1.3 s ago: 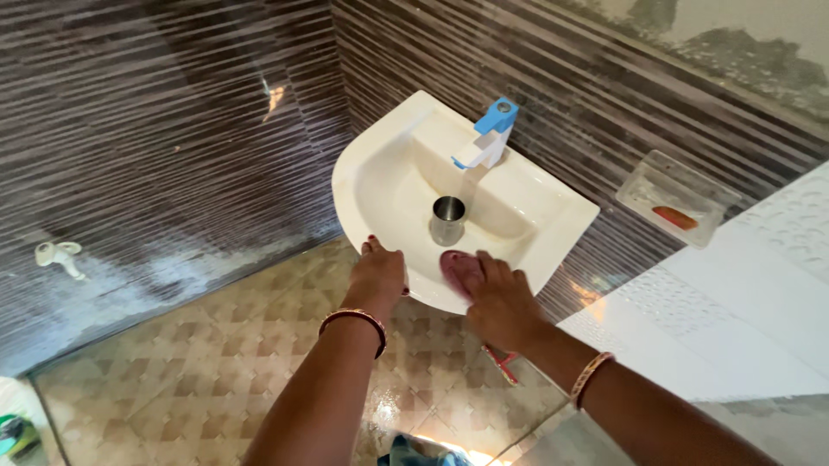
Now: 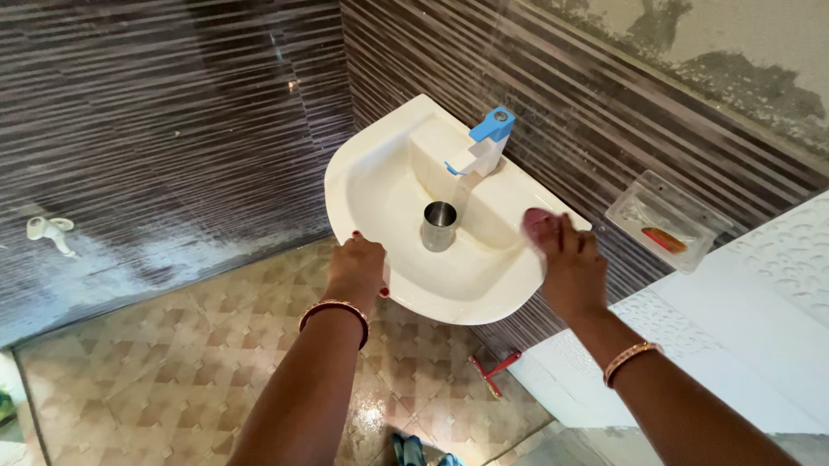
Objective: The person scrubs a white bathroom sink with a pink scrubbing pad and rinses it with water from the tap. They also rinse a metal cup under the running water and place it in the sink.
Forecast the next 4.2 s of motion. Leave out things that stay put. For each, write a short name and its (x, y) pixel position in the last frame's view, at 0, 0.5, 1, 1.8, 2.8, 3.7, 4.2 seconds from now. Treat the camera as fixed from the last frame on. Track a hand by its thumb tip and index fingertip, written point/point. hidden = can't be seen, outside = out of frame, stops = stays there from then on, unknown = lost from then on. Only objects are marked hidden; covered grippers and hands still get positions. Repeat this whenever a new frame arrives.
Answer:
pink scrubbing pad: (540, 228) (531, 229) (509, 236) (519, 224) (459, 287) (397, 244) hidden
left hand: (376, 290)/(370, 262) (375, 291)/(371, 261) (379, 298)/(363, 246) (366, 275)/(373, 242) (386, 315)/(392, 236) (403, 262)/(393, 244) (460, 298)/(450, 296)
right hand: (549, 262)/(549, 220) (544, 263)/(539, 220) (532, 269)/(519, 229) (538, 254)/(528, 215) (483, 326)/(463, 278) (481, 282)/(480, 278) (480, 269)/(479, 265)

